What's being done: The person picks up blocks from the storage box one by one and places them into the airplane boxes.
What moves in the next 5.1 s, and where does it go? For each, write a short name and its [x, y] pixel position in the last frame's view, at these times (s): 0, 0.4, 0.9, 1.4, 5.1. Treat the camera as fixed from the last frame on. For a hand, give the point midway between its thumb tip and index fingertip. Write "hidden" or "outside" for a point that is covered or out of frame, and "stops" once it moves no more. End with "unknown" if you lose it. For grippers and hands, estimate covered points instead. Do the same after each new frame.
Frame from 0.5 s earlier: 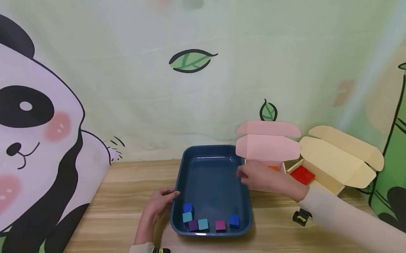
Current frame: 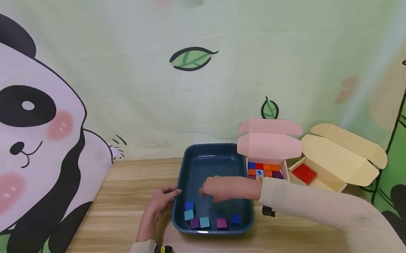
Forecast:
blue cube: [189, 206] [189, 206] [192, 208] [202, 202] [311, 186]
right hand: [205, 195] [192, 204] [191, 204] [201, 201] [269, 167]

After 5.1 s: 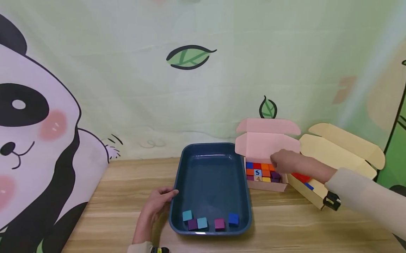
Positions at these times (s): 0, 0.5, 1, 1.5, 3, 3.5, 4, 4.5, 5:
blue cube: [233, 220] [233, 220] [233, 218] [232, 215] hidden hidden [318, 179] [315, 184] [310, 183]
right hand: [267, 167] [224, 208] [224, 215] [226, 210] unknown

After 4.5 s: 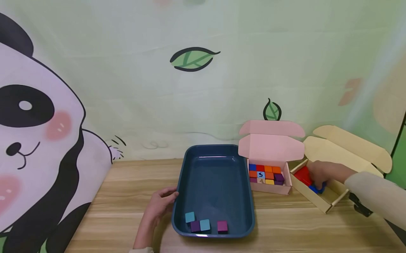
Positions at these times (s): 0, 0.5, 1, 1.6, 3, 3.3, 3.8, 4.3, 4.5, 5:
teal cube: [205, 225] [205, 225] [205, 225] [205, 225] [211, 213] [223, 199] [251, 179] [269, 171] [273, 170] [289, 171]

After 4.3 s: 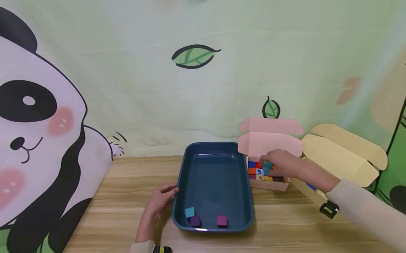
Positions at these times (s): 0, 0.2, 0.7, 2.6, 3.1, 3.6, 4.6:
teal cube: [268, 168] [271, 167] [287, 168] hidden hidden hidden [320, 178]
right hand: [258, 167] [261, 165] [275, 166] [298, 168] [300, 169] [289, 161] [199, 199]

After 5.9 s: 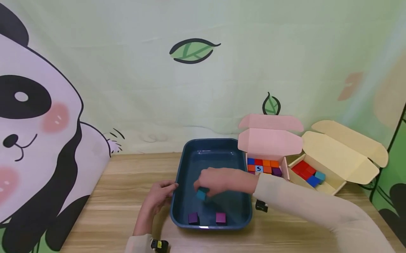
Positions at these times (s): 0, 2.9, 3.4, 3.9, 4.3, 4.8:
teal cube: [202, 193] hidden [325, 182] stops
right hand: [199, 189] [308, 173] unknown

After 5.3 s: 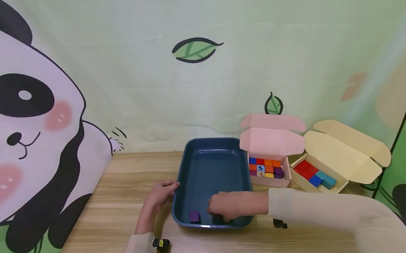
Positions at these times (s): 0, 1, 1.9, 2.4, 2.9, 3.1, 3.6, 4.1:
magenta cube: [237, 206] [275, 178] [328, 184] [326, 185] stops
right hand: [214, 210] [264, 178] [311, 174] unknown

